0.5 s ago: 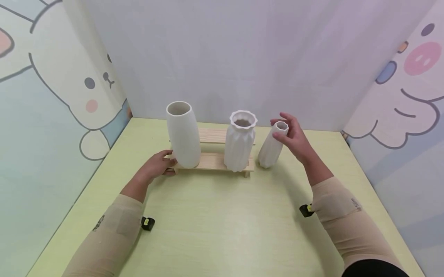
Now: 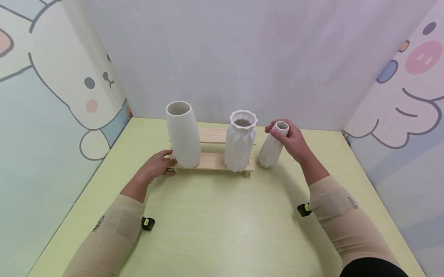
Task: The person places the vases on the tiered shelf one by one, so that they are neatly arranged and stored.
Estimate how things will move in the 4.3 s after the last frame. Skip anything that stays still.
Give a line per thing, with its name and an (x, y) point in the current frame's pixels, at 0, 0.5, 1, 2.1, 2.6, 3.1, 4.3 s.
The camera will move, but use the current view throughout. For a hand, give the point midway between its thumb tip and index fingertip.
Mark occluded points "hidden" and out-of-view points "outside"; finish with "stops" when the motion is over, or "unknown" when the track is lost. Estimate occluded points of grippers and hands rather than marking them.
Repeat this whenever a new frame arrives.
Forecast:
small narrow-necked white vase: (273, 145) (273, 145) (273, 145) (273, 145) (273, 145) (274, 145) (280, 138)
right hand: (273, 127) (273, 129) (274, 128) (274, 129) (274, 129) (275, 129) (282, 117)

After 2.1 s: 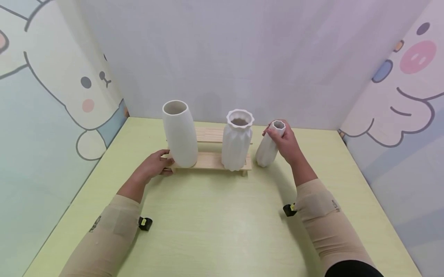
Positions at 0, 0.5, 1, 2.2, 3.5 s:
small narrow-necked white vase: (270, 144) (270, 144) (270, 144) (276, 137) (285, 117)
right hand: (270, 128) (271, 128) (271, 128) (279, 116) (288, 89)

